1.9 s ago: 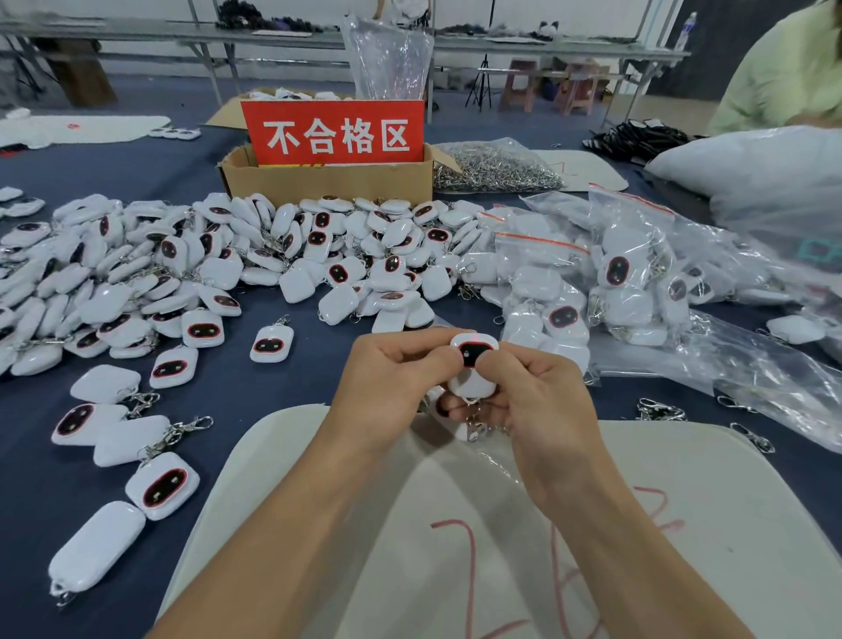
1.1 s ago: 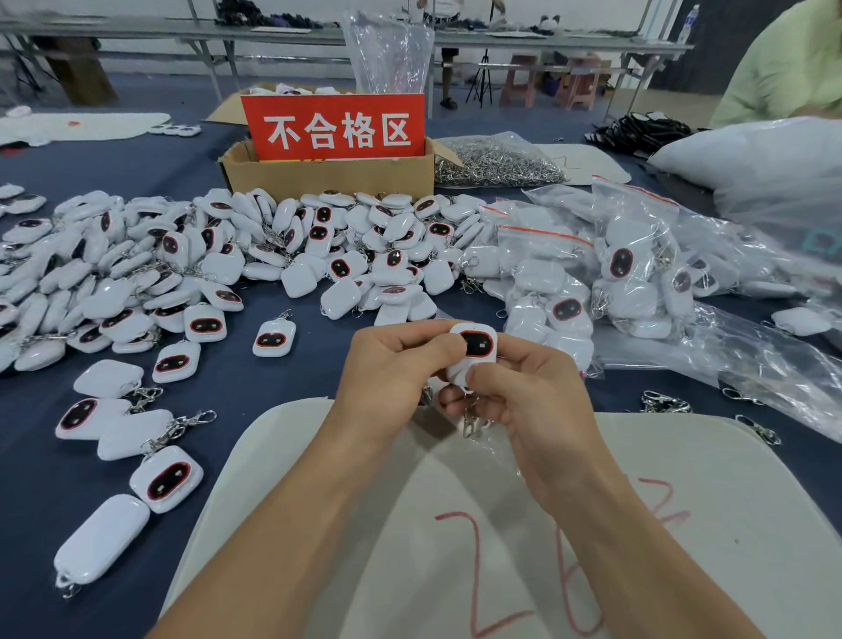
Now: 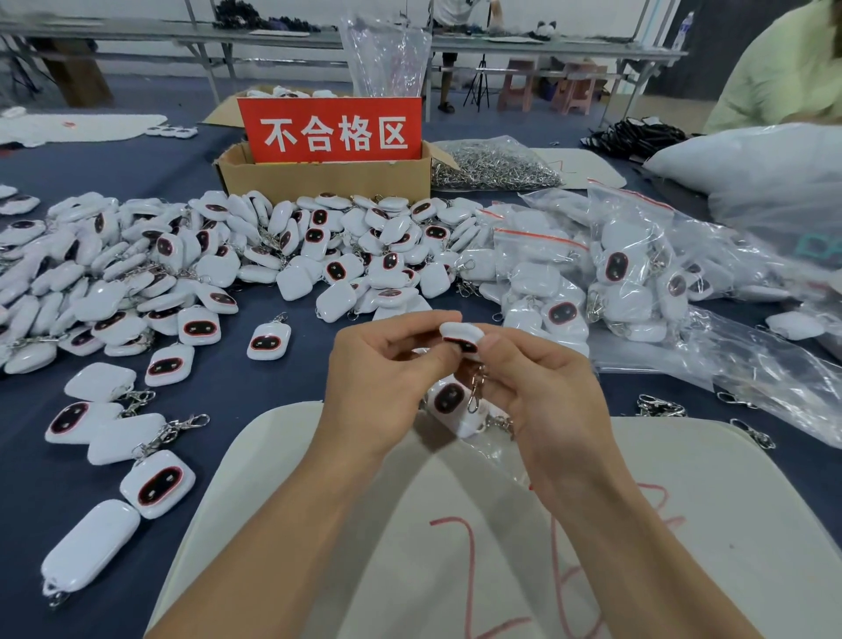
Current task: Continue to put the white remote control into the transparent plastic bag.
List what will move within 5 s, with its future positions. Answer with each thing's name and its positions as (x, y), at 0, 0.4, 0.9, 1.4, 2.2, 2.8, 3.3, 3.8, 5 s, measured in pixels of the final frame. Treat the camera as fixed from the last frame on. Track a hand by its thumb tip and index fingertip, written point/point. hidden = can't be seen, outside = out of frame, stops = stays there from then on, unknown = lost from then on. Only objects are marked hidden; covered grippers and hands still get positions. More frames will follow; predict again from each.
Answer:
white remote control with keychain: (462, 337) (478, 347) (477, 344) (482, 343) (475, 358) (471, 363) (601, 344) (584, 380) (581, 399)
left hand: (458, 352)/(459, 318) (457, 377)/(469, 317) (447, 317)/(457, 360) (474, 349)/(480, 332) (474, 346)/(481, 331) (468, 350)/(483, 339) (384, 317)/(401, 305) (426, 351)/(440, 292) (411, 381)/(466, 372)
right hand: (479, 341)/(458, 327) (484, 375)/(481, 335) (465, 364)/(462, 367) (476, 355)/(471, 358) (468, 386)/(458, 383) (463, 388)/(458, 391) (607, 342)/(593, 343) (607, 346)/(610, 380) (595, 358)/(585, 393)

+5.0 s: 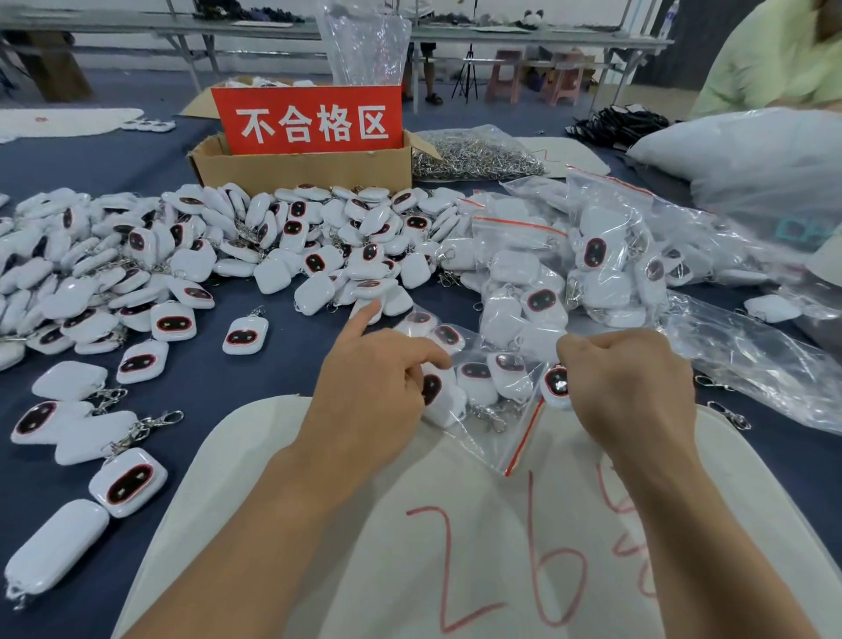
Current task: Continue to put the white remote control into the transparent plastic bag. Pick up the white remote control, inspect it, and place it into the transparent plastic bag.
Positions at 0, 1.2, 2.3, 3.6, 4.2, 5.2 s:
white remote control with keychain: (558, 385) (535, 383) hidden hidden hidden hidden
white remote control with keychain: (314, 292) (314, 292) (313, 287) (447, 337) (478, 364) (461, 374)
clear zip bag of remote controls: (464, 386) (440, 362) (432, 364) (450, 394) stops
left hand: (388, 371)/(445, 361) (498, 382)/(481, 399) (342, 337)/(336, 285) (434, 338)/(454, 315) (466, 364)/(482, 326) (462, 361)/(469, 346)
right hand: (573, 343)/(562, 378) (537, 363)/(558, 388) (447, 388)/(439, 348) (507, 314)/(476, 321) (484, 372)/(466, 348) (470, 369)/(452, 362)

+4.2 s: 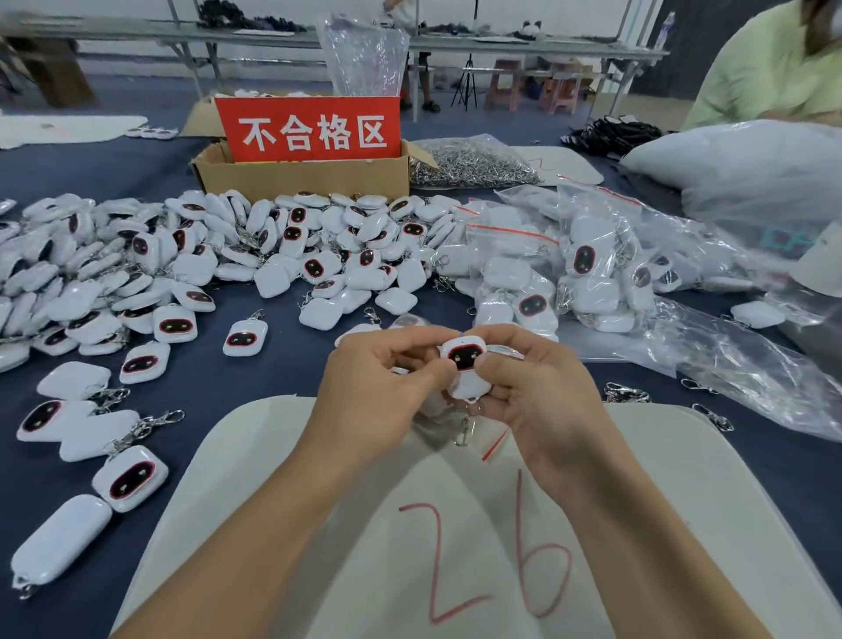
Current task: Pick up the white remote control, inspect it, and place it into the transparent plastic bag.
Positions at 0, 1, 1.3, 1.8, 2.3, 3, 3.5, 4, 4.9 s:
white remote control with keychain: (466, 366) (450, 376) (451, 376) (459, 368) (472, 343) (468, 345) (559, 327) (498, 362) hidden
clear zip bag of remote controls: (445, 395) (445, 395) (445, 395) (445, 395) (445, 395) (445, 395) (449, 369) (423, 364) (444, 376)
left hand: (456, 367)/(471, 330) (453, 364)/(459, 349) (457, 361)/(458, 349) (471, 354)/(465, 334) (458, 359)/(468, 324) (458, 338)/(471, 326) (542, 430)/(478, 416) (475, 364)/(466, 392) (327, 326)/(342, 307)
right hand: (474, 374)/(456, 351) (461, 372)/(444, 364) (462, 380)/(445, 363) (456, 393)/(451, 355) (481, 361)/(479, 329) (482, 326)/(466, 368) (557, 328)/(558, 353) (482, 374)/(489, 394) (564, 347)/(539, 320)

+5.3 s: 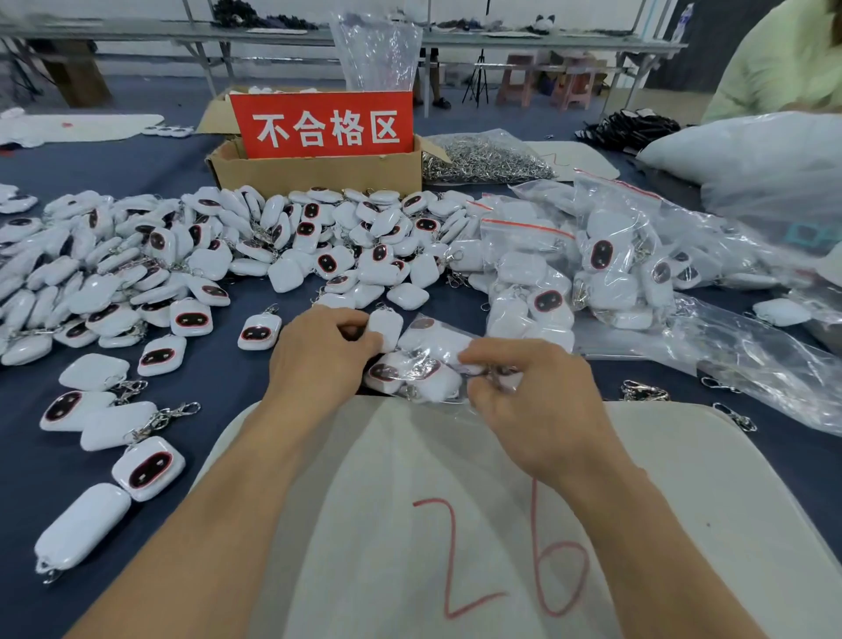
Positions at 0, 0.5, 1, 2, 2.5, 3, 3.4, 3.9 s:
white remote control with keychain: (383, 329) (431, 312) (481, 350) (464, 363) (472, 358) (475, 353) (476, 347) (470, 345)
clear zip bag of remote controls: (447, 369) (455, 387) stops
left hand: (379, 334)/(375, 339) (429, 323)/(432, 299) (462, 341)/(474, 314) (467, 354)/(467, 350) (475, 346)/(480, 336) (455, 331)/(474, 330) (456, 332)/(469, 329) (441, 324)/(456, 348)
right hand: (476, 377)/(455, 355) (512, 312)/(493, 324) (487, 362)/(474, 343) (474, 381)/(465, 358) (474, 382)/(468, 348) (469, 370)/(466, 337) (483, 367)/(468, 326) (452, 371)/(457, 324)

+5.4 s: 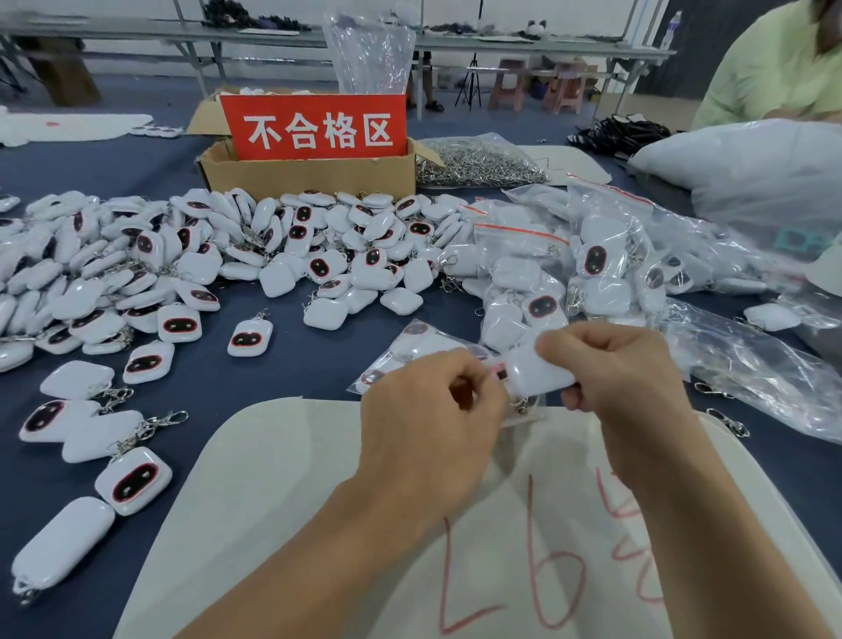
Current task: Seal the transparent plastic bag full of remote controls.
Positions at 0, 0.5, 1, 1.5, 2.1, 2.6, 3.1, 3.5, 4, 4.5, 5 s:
clear zip bag of remote controls: (428, 369) (424, 364) (440, 364) (459, 320) (448, 358) (464, 383) (457, 386) (466, 399) (457, 403) (455, 405) (457, 417)
left hand: (498, 375)/(488, 399) (516, 381)/(515, 370) (488, 371)/(500, 362) (426, 238)/(427, 207) (411, 266)/(423, 274) (403, 280)/(415, 292) (410, 287)/(410, 297) (451, 309)/(440, 295) (449, 314)/(446, 309) (456, 330)/(453, 325) (471, 328)/(469, 324)
right hand: (540, 345)/(539, 362) (504, 391)/(480, 384) (559, 388)/(503, 349) (524, 289)/(528, 292) (511, 288)/(494, 278) (545, 288)/(530, 300) (511, 319)/(510, 297) (511, 318)/(509, 320) (479, 329)/(476, 331) (478, 329)/(469, 321) (474, 333)/(472, 331)

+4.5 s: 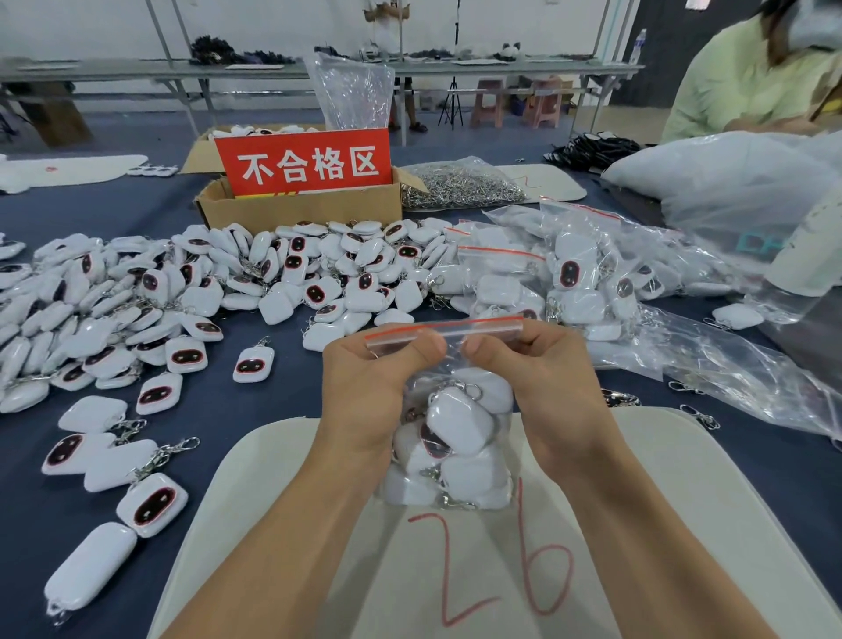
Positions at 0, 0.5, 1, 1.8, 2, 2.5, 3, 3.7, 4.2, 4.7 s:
clear zip bag of remote controls: (447, 416) (450, 427) (448, 430) (452, 424) (451, 423) (454, 431) (478, 387) (625, 302) stops
empty clear zip bag: (708, 361) (708, 361) (708, 361) (708, 361) (708, 361) (708, 361) (708, 361) (708, 361) (798, 411) (535, 386)
left hand: (445, 347)/(442, 344) (458, 345)/(456, 342) (448, 338)/(446, 339) (413, 310)/(428, 330) (413, 312)/(423, 331) (416, 320)/(419, 343) (468, 373)/(469, 362) (509, 403)/(505, 358) (469, 408)/(483, 358) (512, 387)/(507, 355)
right hand: (465, 345)/(456, 338) (461, 350)/(459, 348) (458, 343)/(461, 343) (501, 322)/(487, 341) (486, 328)/(475, 347) (466, 347)/(467, 358) (481, 354)/(477, 352) (646, 256)/(672, 237) (671, 382)/(633, 377) (573, 317)/(587, 308)

